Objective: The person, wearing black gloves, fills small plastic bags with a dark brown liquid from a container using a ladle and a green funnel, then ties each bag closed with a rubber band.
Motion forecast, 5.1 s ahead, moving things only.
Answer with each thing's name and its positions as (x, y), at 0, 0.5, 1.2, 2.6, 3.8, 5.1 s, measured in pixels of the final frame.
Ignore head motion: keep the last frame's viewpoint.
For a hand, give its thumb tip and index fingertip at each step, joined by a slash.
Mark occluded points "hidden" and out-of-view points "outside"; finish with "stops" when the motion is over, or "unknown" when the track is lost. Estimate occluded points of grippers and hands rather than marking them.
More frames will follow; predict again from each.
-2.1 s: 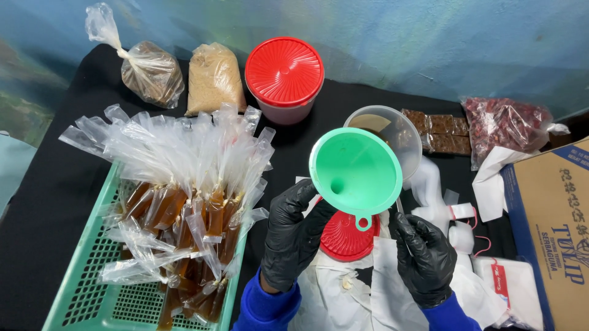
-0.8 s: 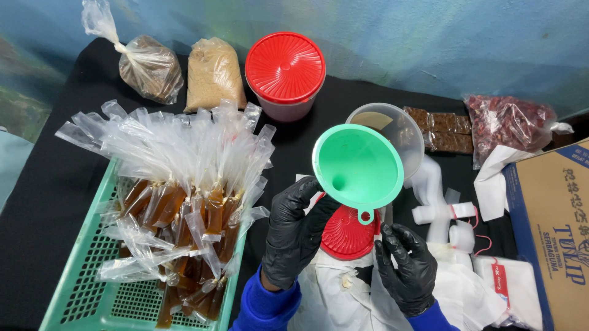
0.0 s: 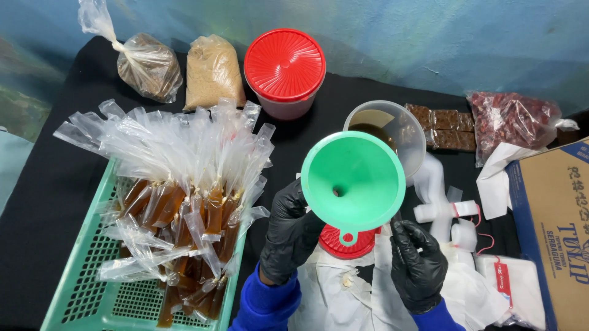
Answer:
green plastic funnel: (352, 182) (359, 172) (354, 162) (396, 212) (364, 233) (364, 233)
small metal ladle: (398, 217) (405, 205) (374, 226) (396, 229) stops
narrow clear plastic bag: hidden hidden hidden hidden (373, 294) (482, 273)
left hand: (334, 202)/(338, 179) (339, 193)/(343, 173) (338, 194)/(346, 172) (373, 254)/(381, 236) (372, 276)/(380, 264) (486, 294)/(502, 291)
right hand: (395, 239)/(397, 228) (409, 235)/(414, 228) (403, 239)/(421, 225) (434, 250)/(428, 223) (400, 272)/(393, 263) (506, 234)/(516, 223)

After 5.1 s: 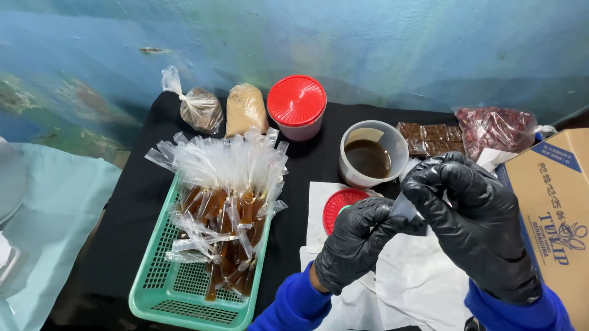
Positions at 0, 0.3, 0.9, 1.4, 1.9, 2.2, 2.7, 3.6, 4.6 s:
narrow clear plastic bag: (400, 211) (406, 204) (406, 208) (388, 222) (390, 217) (385, 214) (377, 206) (388, 222) (383, 211)
left hand: (399, 219)/(416, 223) (401, 217)/(407, 231) (394, 226)/(402, 237) (383, 228)/(390, 240) (378, 212)/(385, 211) (356, 214)/(368, 215) (367, 201)/(378, 193) (388, 218)/(390, 211) (383, 213)/(384, 203)
right hand: (413, 186)/(416, 179) (424, 170)/(429, 166) (431, 161)/(438, 158) (410, 218)/(382, 197) (402, 217)/(406, 219) (398, 214)/(405, 215) (392, 237)/(376, 236) (415, 208)/(413, 193) (389, 221)/(391, 210)

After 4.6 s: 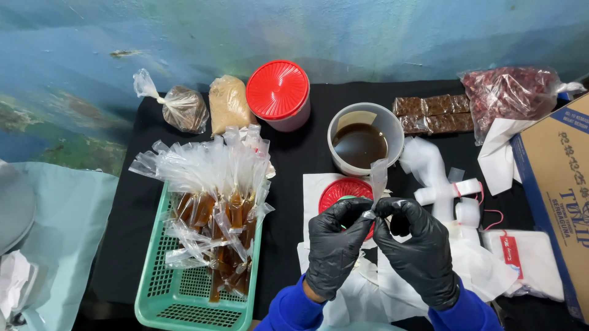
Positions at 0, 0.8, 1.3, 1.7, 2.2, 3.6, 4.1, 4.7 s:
narrow clear plastic bag: (372, 211) (370, 215) (376, 219) (377, 229) (375, 229) (379, 217) (375, 217) (370, 210)
left hand: (371, 213)/(372, 202) (367, 218)/(370, 208) (368, 224)/(372, 219) (372, 233)/(374, 224) (373, 230)/(372, 227) (372, 221)/(375, 222) (372, 220)/(368, 218) (366, 205)/(361, 203)
right hand: (380, 220)/(381, 209) (376, 226)/(377, 217) (387, 229)/(386, 220) (387, 237)/(384, 227) (391, 236)/(389, 228) (385, 226)/(388, 223) (380, 227)/(383, 218) (383, 225)/(386, 214)

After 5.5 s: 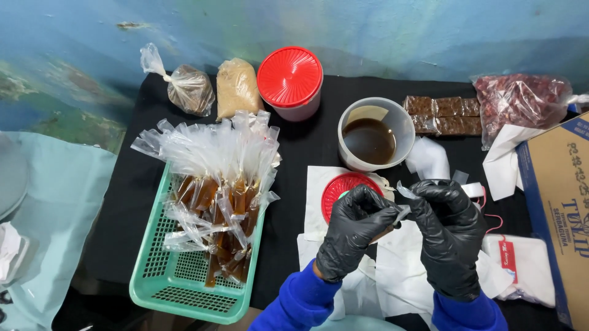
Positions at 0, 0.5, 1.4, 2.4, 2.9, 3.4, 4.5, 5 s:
narrow clear plastic bag: (391, 222) (406, 249) (391, 236) (225, 198) hidden hidden hidden hidden
left hand: (399, 208)/(386, 210) (418, 237)/(419, 232) (412, 241)/(410, 231) (227, 172)/(199, 152) (324, 223)/(323, 210) (325, 225)/(326, 212) (316, 216)/(318, 206) (327, 210)/(327, 194)
right hand: (413, 198)/(419, 193) (417, 201)/(420, 194) (449, 196)/(462, 208) (389, 235)/(390, 223) (392, 246)/(396, 232) (395, 245)/(397, 233) (455, 216)/(461, 204) (440, 202)/(448, 188)

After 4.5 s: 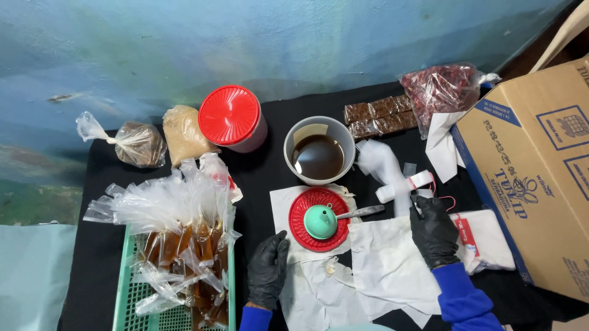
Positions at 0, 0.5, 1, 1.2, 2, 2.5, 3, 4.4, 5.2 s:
green plastic funnel: (320, 222) (320, 222) (320, 222) (320, 222) (320, 222) (320, 222) hidden (315, 225) (343, 220)
narrow clear plastic bag: hidden hidden hidden (414, 207) (375, 249) (344, 250) (334, 253) (294, 248) (298, 255)
left hand: (284, 245)/(284, 234) (293, 237)/(290, 221) (296, 250)/(293, 236) (327, 257)/(325, 239) (350, 231)/(354, 214) (326, 218)/(317, 195) (315, 219)/(320, 209) (304, 244)/(298, 241) (309, 251)/(301, 246)
right hand: (413, 211)/(415, 198) (397, 201)/(401, 186) (410, 189)/(411, 184) (415, 199)/(414, 192) (392, 279)/(386, 264) (373, 285)/(366, 275) (361, 279)/(354, 274) (326, 218)/(325, 209) (373, 228)/(372, 214)

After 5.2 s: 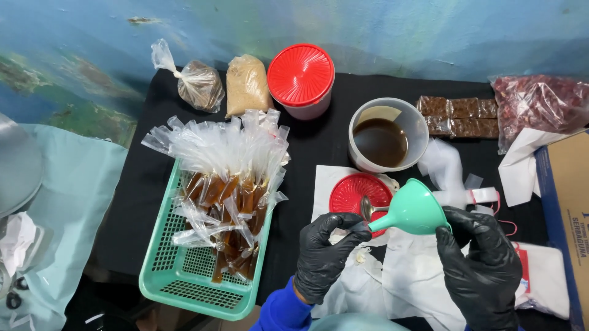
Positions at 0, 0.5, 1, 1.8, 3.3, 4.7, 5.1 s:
green plastic funnel: (411, 210) (395, 217) (380, 212) (386, 198) (348, 173) (370, 159) (368, 161)
small metal ladle: (379, 209) (379, 209) hidden hidden (375, 211) (409, 152) (416, 151)
left hand: (368, 230)/(361, 223) (374, 238)/(367, 225) (378, 229)/(371, 216) (369, 219)/(368, 207) (345, 200)/(346, 194) (362, 181)/(357, 173) (361, 181)/(357, 174)
right hand: (442, 227)/(447, 212) (428, 232)/(423, 219) (407, 226)/(398, 209) (411, 220)/(404, 193) (401, 202)/(398, 194) (425, 141)/(427, 142) (445, 135)/(443, 138)

